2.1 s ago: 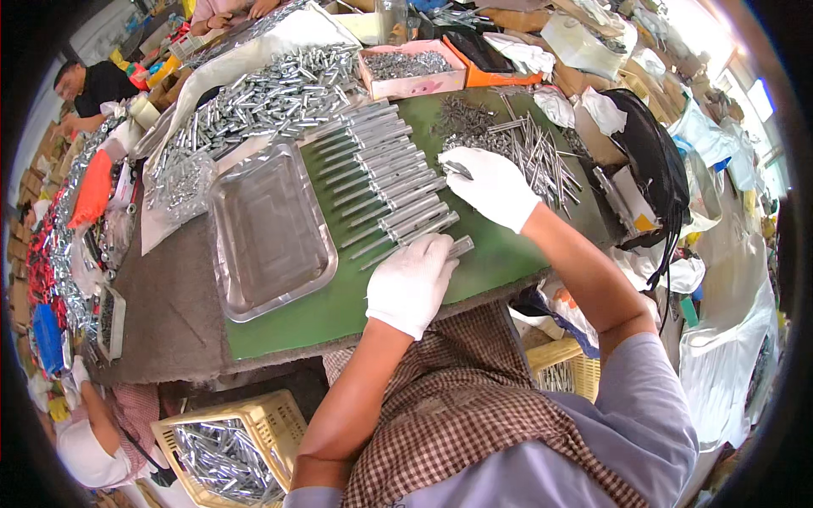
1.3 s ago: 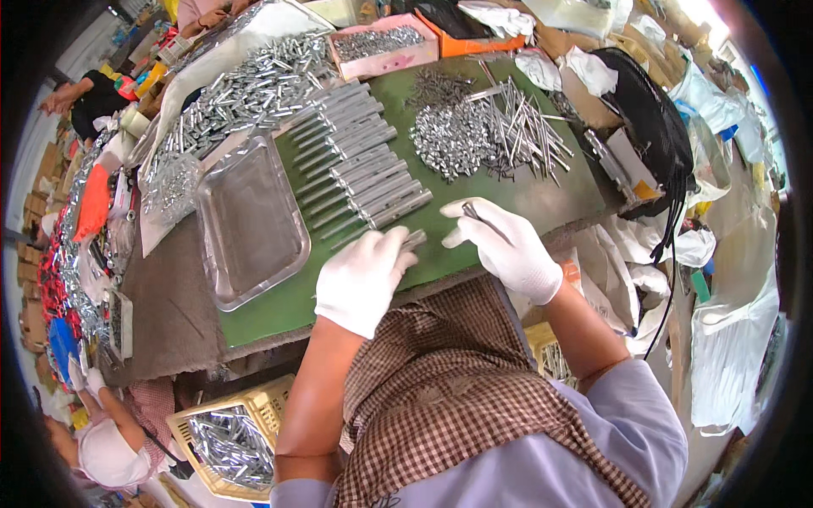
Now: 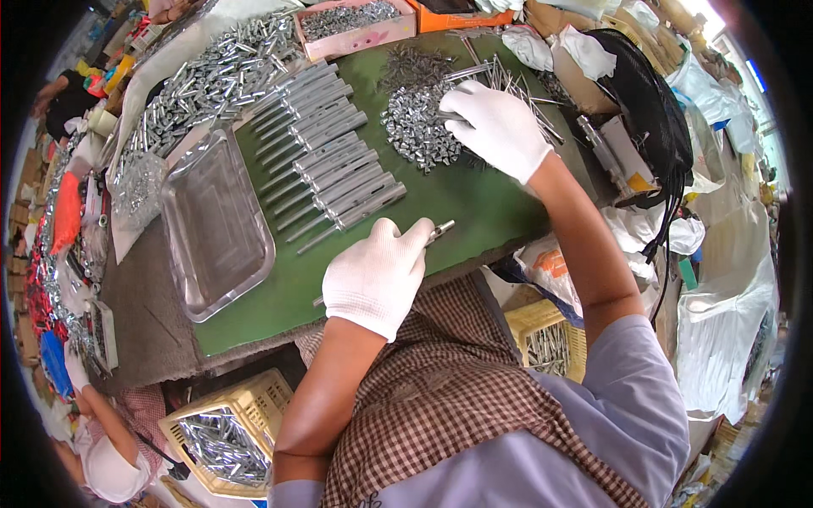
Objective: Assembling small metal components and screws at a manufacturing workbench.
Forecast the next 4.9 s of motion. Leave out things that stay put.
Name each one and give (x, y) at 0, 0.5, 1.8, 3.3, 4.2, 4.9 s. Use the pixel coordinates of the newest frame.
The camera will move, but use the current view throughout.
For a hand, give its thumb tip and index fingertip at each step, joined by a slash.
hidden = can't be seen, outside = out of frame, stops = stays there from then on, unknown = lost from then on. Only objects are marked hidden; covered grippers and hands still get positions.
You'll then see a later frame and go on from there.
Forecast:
steel tube with thin rod: (360, 212) (360, 212) (360, 212) (360, 212) (413, 240) (408, 239)
short metal hand tool: (479, 204) (462, 230) (459, 226) (484, 217) (474, 212) (471, 214)
left hand: (412, 250)/(418, 236) (416, 252)/(418, 236) (416, 254)/(418, 233) (424, 254)/(408, 196) (410, 256)/(405, 224) (402, 252)/(418, 221)
right hand: (455, 121)/(454, 113) (448, 230)/(450, 222) (452, 233)/(458, 222) (461, 216)/(455, 206) (459, 221)/(437, 214) (449, 225)/(449, 216)

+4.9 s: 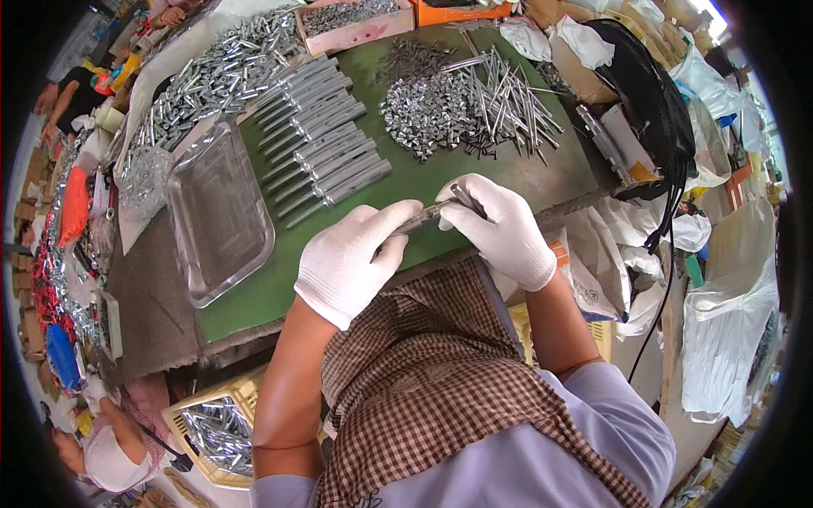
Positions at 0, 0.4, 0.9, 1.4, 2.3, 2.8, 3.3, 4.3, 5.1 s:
steel tube with thin rod: (404, 225) (403, 235) (403, 232) (405, 236) (404, 234) (404, 234) (403, 233) (424, 233) hidden
steel tube with thin rod: (346, 190) (346, 190) (346, 190) (346, 190) (346, 190) (346, 190) (346, 190) (346, 190) (353, 217)
short metal hand tool: (467, 201) (476, 132) (442, 97) (449, 208) (451, 177) (454, 208) (456, 196) hidden (503, 227)
left hand: (399, 239)/(414, 207) (403, 240)/(411, 225) (408, 238)/(415, 222) (412, 239)/(414, 223) (412, 235)/(416, 221) (412, 239)/(415, 221) (411, 239)/(420, 212) (438, 246)/(420, 182) (366, 226)/(355, 207)
right hand: (445, 212)/(446, 203) (466, 135)/(463, 131) (443, 105)/(447, 103) (440, 220)/(443, 207) (448, 183)/(449, 174) (449, 213)/(447, 205) (450, 214)/(445, 193) (448, 207)/(438, 210) (487, 241)/(461, 221)

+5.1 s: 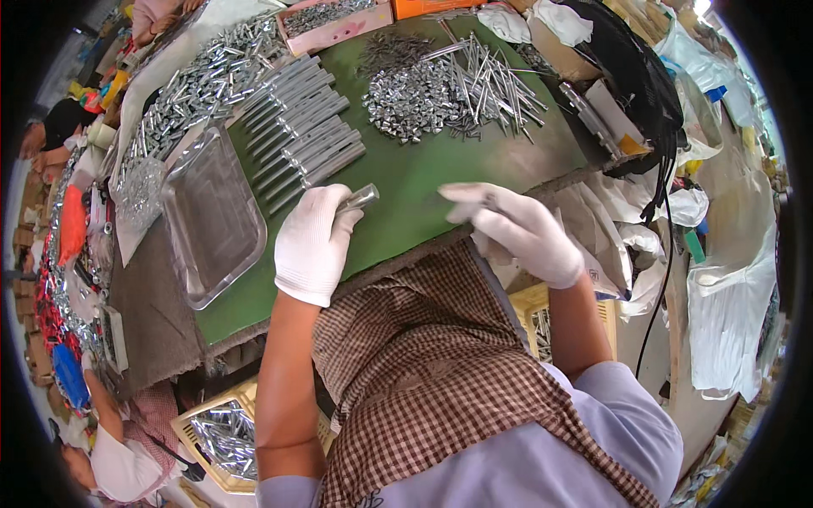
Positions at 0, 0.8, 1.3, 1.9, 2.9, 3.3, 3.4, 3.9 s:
steel tube with thin rod: (343, 207) (376, 223) (387, 221) (390, 227) stops
short metal hand tool: (493, 206) (442, 191) (451, 189) (416, 116) (449, 134) (446, 135) (440, 134) (430, 202)
left hand: (356, 216)/(345, 197) (391, 238)/(374, 212) (385, 235)/(393, 205) (397, 229)/(398, 215) stops
right hand: (477, 220)/(451, 203) (429, 196)/(422, 210) (431, 205)/(429, 198) (423, 116)/(414, 110) (438, 141)/(445, 132) (440, 142)/(448, 138) (434, 140)/(439, 135) (431, 205)/(431, 195)

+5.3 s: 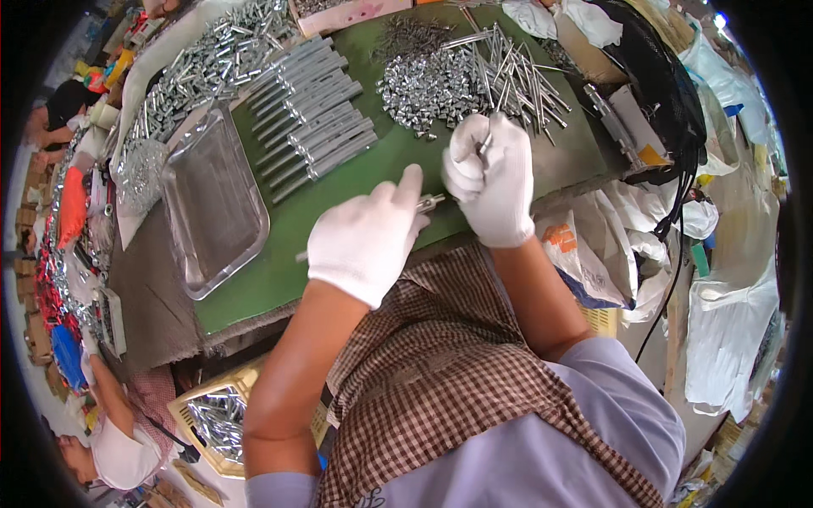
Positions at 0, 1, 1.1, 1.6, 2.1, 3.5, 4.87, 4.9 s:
steel tube with thin rod: (332, 163) (332, 163) (332, 163) (332, 163) (332, 163) (383, 214) (390, 224) (391, 223)
short metal hand tool: (485, 142) hidden hidden hidden hidden (461, 177) (456, 127) (459, 145)
white rag: (593, 23) (588, 13) (577, 8) (430, 182) (529, 189) (580, 18) stops
left hand: (414, 221)/(409, 187) (307, 245)/(305, 211) (304, 243)/(300, 208) (299, 242)/(293, 210) (304, 243)/(304, 215) (395, 230)/(394, 190) (403, 225)/(405, 210) (402, 224)/(404, 209)
right hand: (500, 116)/(479, 158) (599, 26)/(602, 6) (597, 18)/(592, 1) (453, 210)/(455, 202) (548, 207)/(543, 185) (451, 182)/(420, 188) (450, 134)/(447, 121) (449, 155)/(445, 142)

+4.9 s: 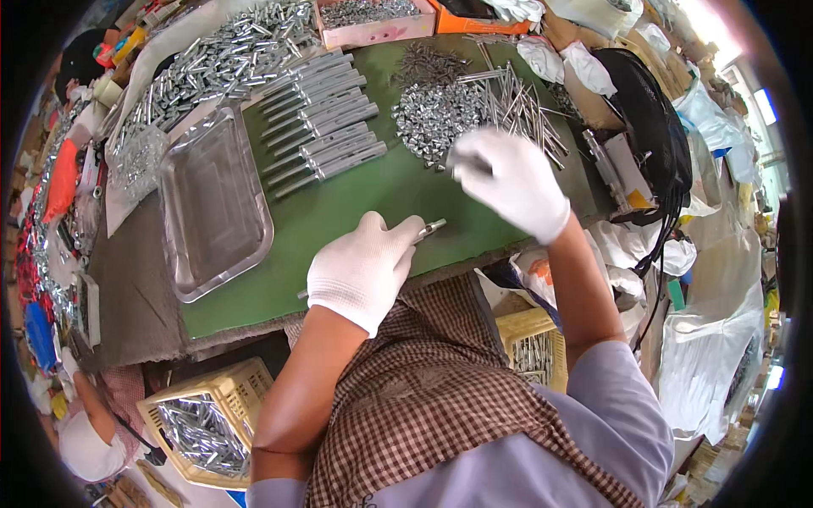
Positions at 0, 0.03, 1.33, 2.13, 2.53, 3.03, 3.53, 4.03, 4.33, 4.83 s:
steel tube with thin rod: (396, 246) (397, 246) (402, 247) (392, 144) (399, 255) (403, 252) (410, 254) stops
short metal hand tool: (470, 163) (471, 180) (453, 224) (490, 159) (429, 170) (455, 234) (484, 232) (486, 171) (482, 191) (473, 241)
left hand: (408, 249)/(411, 235) (407, 248)/(410, 234) (407, 246)/(407, 234) (387, 150)/(417, 123) (408, 255)/(411, 239) (413, 252)/(414, 238) (420, 259)/(421, 241) stops
right hand: (464, 168)/(462, 156) (460, 188)/(459, 176) (449, 225)/(444, 216) (462, 162)/(448, 160) (437, 175)/(428, 164) (448, 234)/(443, 225) (461, 227)/(460, 221) (475, 175)/(483, 176) (471, 195)/(471, 188) (463, 240)/(460, 231)

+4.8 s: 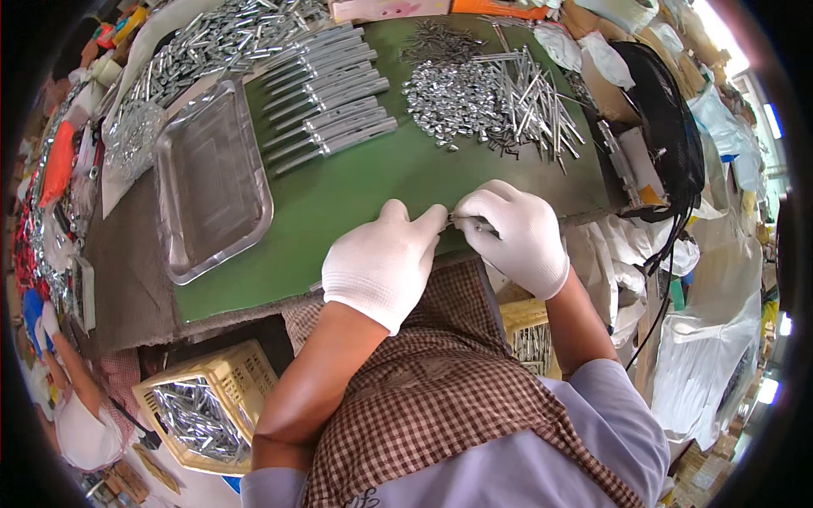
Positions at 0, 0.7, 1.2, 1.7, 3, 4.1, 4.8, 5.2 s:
steel tube with thin rod: (414, 239) (418, 235) (405, 243) (477, 247) hidden hidden hidden hidden
steel tube with thin rod: (343, 142) (343, 142) (343, 142) (343, 142) (411, 222) stops
short metal hand tool: (480, 226) (500, 193) (493, 197) hidden (486, 202) (474, 89) (484, 167) (467, 161)
left hand: (427, 238)/(429, 222) (422, 238)/(440, 208) (421, 242)/(423, 224) (489, 261)/(495, 195) (410, 235)/(426, 201) (419, 231)/(428, 218) stops
right hand: (470, 225)/(467, 215) (467, 217)/(471, 192) (513, 154)/(488, 211) (492, 228)/(482, 219) (465, 209)/(465, 214) (477, 96)/(484, 93) (464, 174)/(470, 166) (474, 169)/(470, 156)

